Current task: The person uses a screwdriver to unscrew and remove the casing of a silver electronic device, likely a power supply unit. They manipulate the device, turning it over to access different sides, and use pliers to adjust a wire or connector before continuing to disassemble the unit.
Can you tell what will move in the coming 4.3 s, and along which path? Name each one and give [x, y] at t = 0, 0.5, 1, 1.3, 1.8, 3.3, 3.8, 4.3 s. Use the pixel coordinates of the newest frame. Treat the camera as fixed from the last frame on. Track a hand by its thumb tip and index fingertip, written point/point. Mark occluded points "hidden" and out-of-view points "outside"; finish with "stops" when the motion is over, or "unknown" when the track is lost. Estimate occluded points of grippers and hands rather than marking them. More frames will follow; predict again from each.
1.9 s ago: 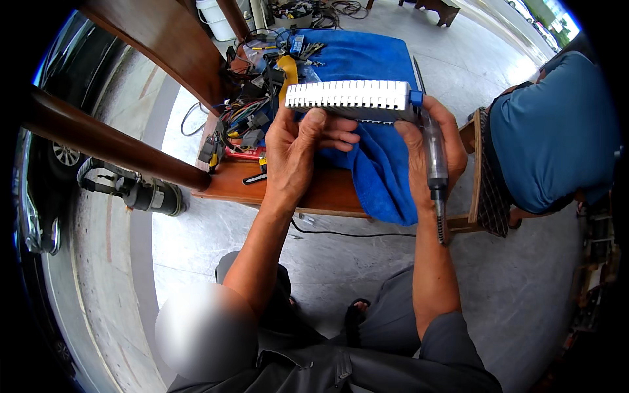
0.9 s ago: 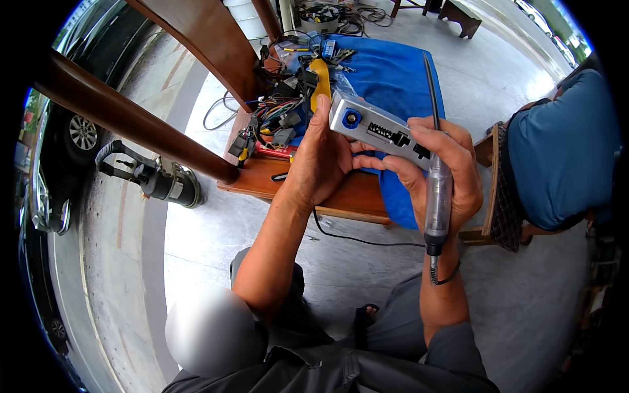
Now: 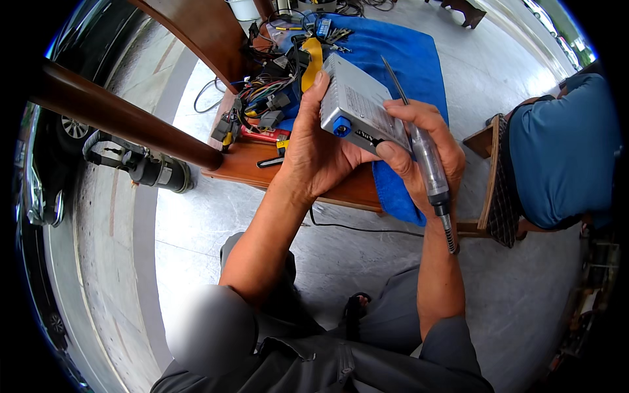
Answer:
silver electronic module: [364, 106] [355, 100] [356, 102] [351, 99] stops
clear-handled corded tester screwdriver: [424, 152] [476, 196] [454, 193] [429, 188] [419, 188] [441, 198] [426, 194] [398, 201]
left hand: [312, 71]/[373, 81] [300, 68]/[371, 80] [301, 69]/[370, 80] [291, 70]/[361, 75] [289, 71]/[357, 72] [298, 69]/[356, 69] stops
right hand: [377, 148]/[395, 110] [498, 247]/[455, 156] [437, 189]/[428, 149] [403, 180]/[410, 144] [389, 180]/[402, 146] [418, 196]/[417, 166] [396, 179]/[396, 153] [364, 187]/[366, 165]

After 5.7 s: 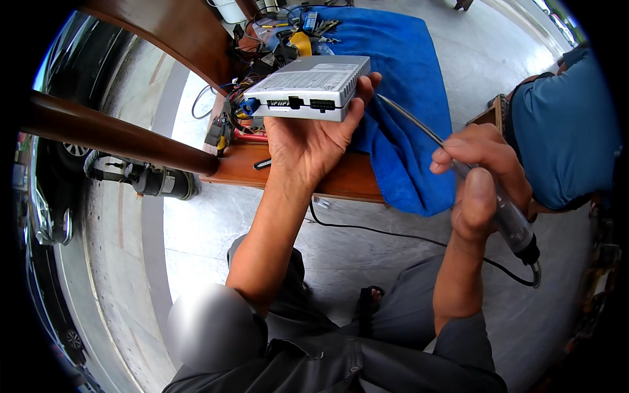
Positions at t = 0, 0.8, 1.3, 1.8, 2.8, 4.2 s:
silver electronic module: [310, 86] [311, 88] [310, 85] [326, 90] [372, 113] [385, 111]
clear-handled corded tester screwdriver: [482, 184] [459, 171] [425, 180] [472, 147] [430, 129] [439, 129]
left hand: [274, 70]/[355, 63] [282, 70]/[358, 66] [282, 68]/[355, 62] [264, 74]/[342, 60] [391, 134]/[332, 49] [403, 141]/[341, 52]
right hand: [464, 175]/[452, 145] [432, 146]/[420, 133] [392, 160]/[395, 140] [480, 130]/[444, 121] [391, 152]/[406, 95] [407, 152]/[417, 99]

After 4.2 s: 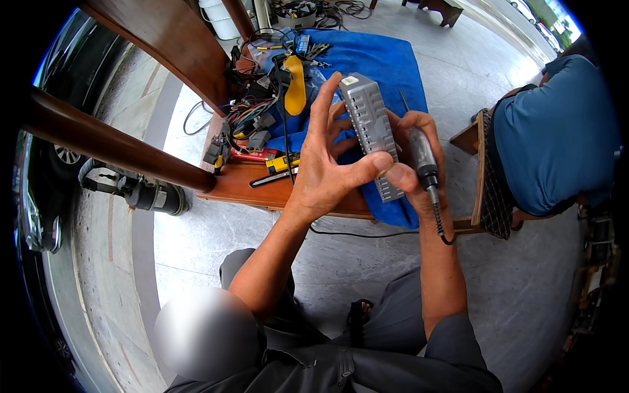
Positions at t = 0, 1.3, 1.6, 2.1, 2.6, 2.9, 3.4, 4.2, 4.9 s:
silver electronic module: [371, 134] [368, 126] [367, 118] [367, 119] [366, 116] [367, 117] [373, 124] [379, 130] [381, 130]
clear-handled corded tester screwdriver: [421, 149] [441, 171] [444, 174] [438, 184] [452, 179] [450, 173] [465, 176] [459, 166] [458, 162]
left hand: [388, 162]/[332, 78] [400, 159]/[329, 84] [403, 161]/[326, 87] [404, 161]/[330, 89] [403, 158]/[326, 85] [403, 161]/[328, 87] [406, 171]/[319, 96] [400, 170]/[324, 101] [404, 177]/[321, 91]
right hand: [391, 171]/[401, 121] [390, 145]/[420, 121] [392, 152]/[420, 128] [402, 154]/[418, 134] [404, 152]/[432, 132] [403, 150]/[431, 132] [415, 158]/[448, 130] [424, 159]/[431, 123] [424, 154]/[428, 121]

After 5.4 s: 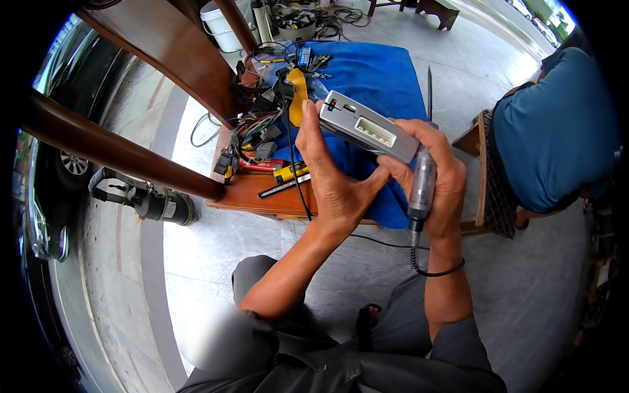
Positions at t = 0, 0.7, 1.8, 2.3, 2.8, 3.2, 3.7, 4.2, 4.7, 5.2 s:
silver electronic module: [370, 129] [378, 126] [361, 132] [364, 134] [364, 133] [363, 132] [363, 131] [362, 129] [362, 128] [356, 128]
clear-handled corded tester screwdriver: [425, 163] [430, 154] [451, 204] [445, 206] [462, 179] [422, 220] [426, 216] [413, 221] [405, 223] [479, 206]
left hand: [392, 159]/[310, 106] [319, 125]/[331, 121] [309, 120]/[368, 113] [312, 121]/[368, 114] [323, 121]/[375, 118] [320, 121]/[370, 117] [317, 121]/[369, 117] [312, 121]/[366, 116] [309, 122]/[361, 116] [303, 122]/[363, 113]
right hand: [382, 160]/[403, 123] [396, 142]/[411, 114] [445, 219]/[423, 169] [426, 198]/[413, 169] [451, 165]/[423, 154] [398, 205]/[398, 179] [405, 199]/[399, 172] [383, 207]/[387, 180] [381, 204]/[380, 181] [466, 194]/[453, 171]

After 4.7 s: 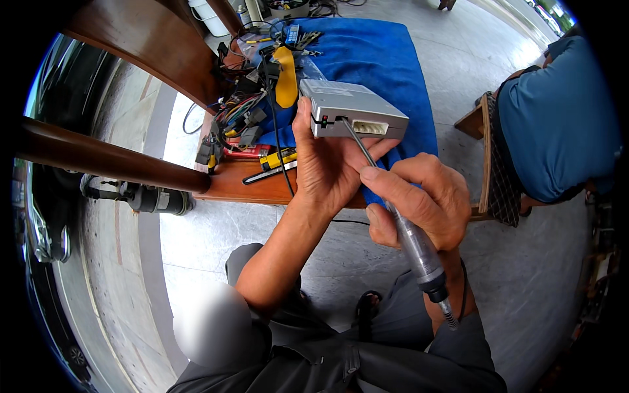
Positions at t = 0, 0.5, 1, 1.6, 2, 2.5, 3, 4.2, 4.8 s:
clear-handled corded tester screwdriver: [401, 218] [487, 201] [476, 192] [474, 193] [472, 197] [472, 198] [472, 199] [437, 220] [479, 188]
right hand: [374, 195]/[371, 170] [472, 186]/[458, 159] [463, 177]/[443, 147] [450, 176]/[442, 153] [445, 179]/[438, 155] unknown

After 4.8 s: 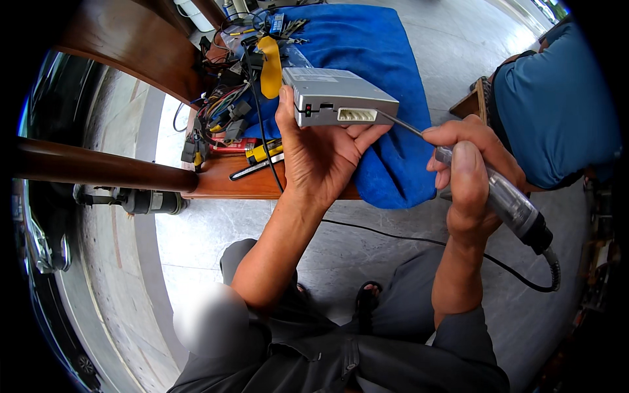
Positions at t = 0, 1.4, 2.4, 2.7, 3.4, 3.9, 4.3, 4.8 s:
silver electronic module: [342, 97] [341, 96] [342, 95] [342, 94] [341, 94] [334, 94] [349, 103] [363, 119]
clear-handled corded tester screwdriver: [482, 177] [457, 179] [465, 152] [419, 214] [484, 196] [523, 206] [442, 134] [418, 127]
left hand: [272, 92]/[343, 78] [271, 89]/[345, 78] [275, 89]/[348, 79] [277, 86]/[348, 79] [321, 94]/[348, 81] [337, 104]/[334, 79] [401, 178]/[298, 64] [395, 199]/[311, 63]
right hand: [457, 147]/[438, 141] [443, 163]/[416, 140] [457, 134]/[421, 126] [383, 188]/[381, 168] [465, 186]/[449, 157] [483, 183]/[485, 147] [382, 190]/[412, 89] [370, 199]/[394, 91]

